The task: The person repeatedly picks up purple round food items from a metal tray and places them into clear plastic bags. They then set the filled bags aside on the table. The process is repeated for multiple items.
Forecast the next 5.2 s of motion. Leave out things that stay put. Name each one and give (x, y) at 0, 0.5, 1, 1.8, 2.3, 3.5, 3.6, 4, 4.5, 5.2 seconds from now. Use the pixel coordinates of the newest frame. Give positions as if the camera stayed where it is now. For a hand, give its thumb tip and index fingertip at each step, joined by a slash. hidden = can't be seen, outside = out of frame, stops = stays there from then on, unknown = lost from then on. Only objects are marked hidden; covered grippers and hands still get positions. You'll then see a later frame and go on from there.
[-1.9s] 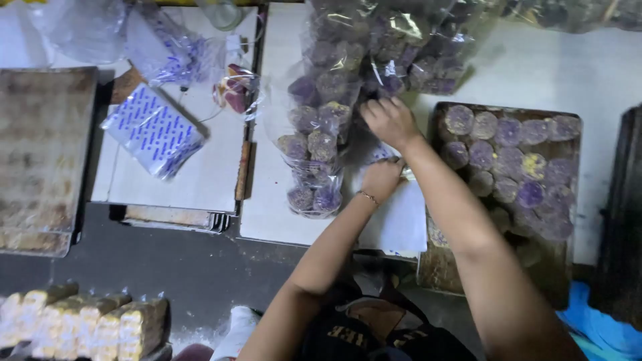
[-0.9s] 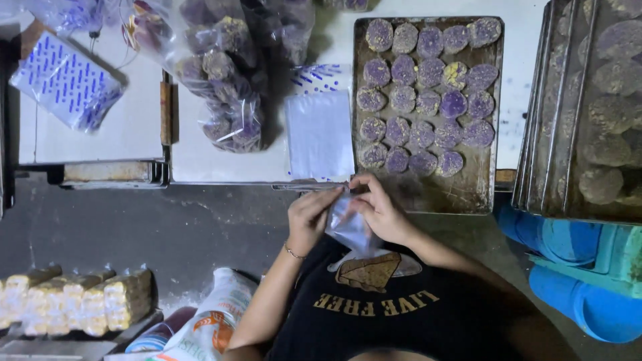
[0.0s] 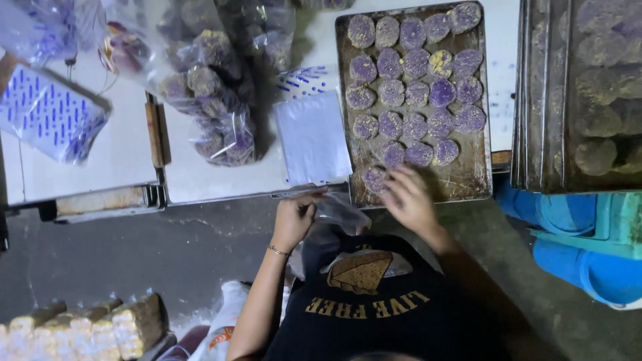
clear plastic pastry bag: (336, 216) (331, 208) (355, 216) (376, 189) (370, 197) (332, 57) (319, 15) (355, 38) (313, 7) (318, 12)
clear plastic pastry bag: hidden hidden hidden hidden hidden (320, 196) (331, 203) (353, 175) (343, 178) (341, 158)
bunch of purple pastries: (444, 151) (424, 156) (405, 152) (372, 171) hidden hidden hidden hidden hidden hidden
left hand: (313, 206)/(329, 202) (311, 193)/(330, 192) (333, 214)/(344, 209) (405, 220)/(417, 180) (363, 205)/(372, 169) (323, 149)/(327, 148) (351, 139)/(350, 146) (355, 131)/(356, 132) (344, 142)/(343, 147) (331, 140)/(328, 145)
right hand: (379, 193)/(382, 181) (414, 169)/(419, 152) (394, 163)/(416, 141) (372, 186)/(371, 185) (381, 137)/(364, 137) (340, 32)/(335, 42) outside/(319, 1) outside/(357, 5) outside (363, 130)/(367, 143)

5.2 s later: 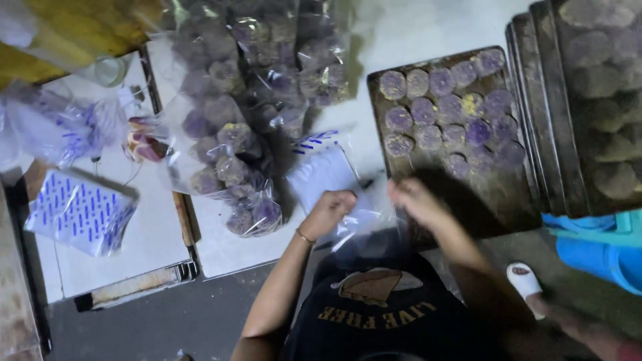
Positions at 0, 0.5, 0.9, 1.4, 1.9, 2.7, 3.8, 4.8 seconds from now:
clear plastic pastry bag: (366, 216) (375, 232) (400, 240) (401, 247) (405, 243) (410, 227) (389, 220) (337, 123)
round purple pastry: (399, 144) (414, 179) (420, 194) (420, 194) (420, 194) hidden hidden hidden
bunch of purple pastries: (510, 154) (510, 154) (514, 158) (525, 159) (466, 171) (429, 209) hidden hidden
left hand: (354, 200)/(352, 207) (360, 228)/(371, 224) (386, 241)/(390, 240) (383, 250)/(385, 250) (383, 239)/(403, 233) (431, 225)/(430, 197) (398, 200)/(401, 166) (330, 224)/(337, 223)
right hand: (383, 186)/(388, 196) (402, 191)/(412, 174) (492, 177)/(498, 155) (505, 165)/(510, 152) (448, 181)/(468, 158) (436, 207)/(423, 207) (420, 199)/(408, 180) (337, 173)/(326, 142)

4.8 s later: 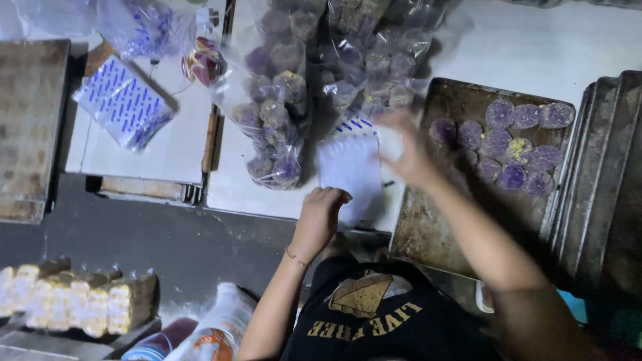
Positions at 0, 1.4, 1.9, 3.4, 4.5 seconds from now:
clear plastic pastry bag: (353, 206) (374, 240) (384, 247) (407, 236) (443, 214)
bunch of purple pastries: (540, 183) (505, 179) (505, 168) (441, 206) hidden
left hand: (344, 199)/(349, 201) (366, 221)/(374, 221) (378, 228)/(388, 228) (410, 231)/(417, 214) (425, 212)/(442, 178)
right hand: (370, 155)/(373, 121) (498, 187)/(512, 169) (502, 186)/(496, 169) (428, 229)/(461, 191) (468, 147)/(491, 114)

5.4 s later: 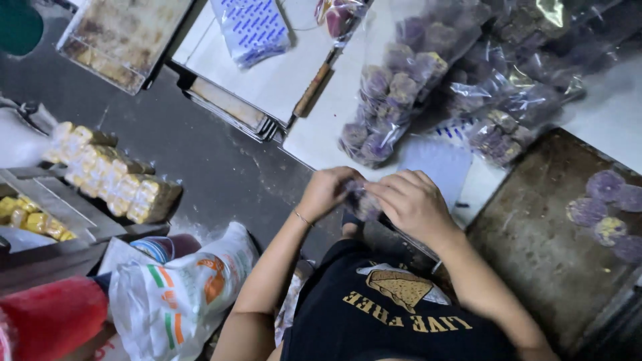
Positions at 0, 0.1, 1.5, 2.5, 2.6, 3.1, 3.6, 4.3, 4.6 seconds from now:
clear plastic pastry bag: (363, 201) (352, 167) (346, 160) stops
clear plastic pastry bag: hidden (395, 201) (479, 270) (433, 245) (432, 245) (457, 268) (470, 275) (454, 258) (476, 259)
round purple pastry: hidden hidden (527, 235) (527, 235) (527, 235) (527, 235) (527, 235) (497, 253) hidden
bunch of purple and yellow pastries: (610, 231) (610, 231) (610, 231) (622, 221) (592, 208) outside (629, 212) (509, 248) hidden
left hand: (354, 184)/(360, 180) (334, 158)/(341, 152) (476, 228)/(453, 235) (437, 216)/(458, 223) (438, 219)/(459, 225) (451, 244)/(468, 247) (466, 250)/(480, 254) (485, 253)/(503, 243) (496, 262)/(519, 255)
right hand: (378, 195)/(373, 191) (390, 195)/(384, 188) (526, 257)/(534, 271) (602, 225)/(630, 215) (572, 209)/(601, 203) (637, 208)/outside (602, 210)/outside (495, 265)/(513, 242) (482, 258)/(477, 256)

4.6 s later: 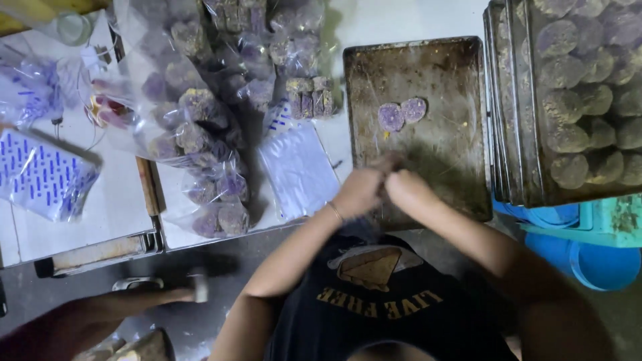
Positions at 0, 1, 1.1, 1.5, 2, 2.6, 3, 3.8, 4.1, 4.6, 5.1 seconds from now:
metal baking tray: (418, 132) (418, 132) (418, 132) (418, 132) (418, 132) (418, 132) (418, 132) (416, 136) (418, 131) (277, 118) outside
clear plastic pastry bag: (310, 97) (310, 97) (310, 97) (310, 97) (310, 97) (314, 75) (298, 80) stops
clear plastic pastry bag: (379, 196) (374, 195) (358, 175) (299, 67) (240, 2) (234, 26) stops
clear plastic pastry bag: hidden hidden hidden hidden hidden hidden (294, 195) (321, 242) (363, 248) outside outside
left hand: (384, 193)/(394, 172) (379, 195)/(380, 163) (349, 176)/(351, 165) (280, 74)/(282, 71) (214, 18)/outside (274, 135)/(274, 125) (275, 131)/(269, 127) (323, 214)/(327, 213) (370, 219)/(365, 210) (253, 328)/(250, 307) outside
right hand: (385, 190)/(380, 191) (382, 193)/(381, 185) (372, 176)/(373, 165) (433, 91)/(429, 85) (345, 94)/(352, 78) (346, 51)/(345, 66) (327, 63)/(327, 63) (424, 224)/(426, 236) (445, 207)/(433, 215) (395, 190)/(378, 196) outside

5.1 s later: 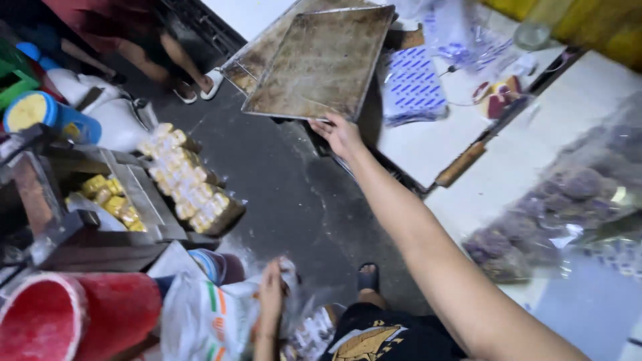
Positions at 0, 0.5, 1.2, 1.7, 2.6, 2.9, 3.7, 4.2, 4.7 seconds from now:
metal baking tray: (319, 62) (306, 44) (306, 44) (306, 44) (306, 44) hidden hidden hidden hidden
stack of empty plastic bags: (592, 301) (592, 301) (559, 276) outside outside stops
clear plastic pastry bag: (296, 301) (347, 268) (528, 330) (586, 333) (615, 310) outside outside outside outside
left hand: (275, 266)/(285, 269) (353, 258)/(354, 258) (553, 313)/(552, 272) (617, 299)/(612, 292) outside/(636, 269) outside outside outside outside
right hand: (325, 116)/(326, 115) (355, 267)/(357, 270) (586, 273)/(623, 288) outside outside outside outside outside outside

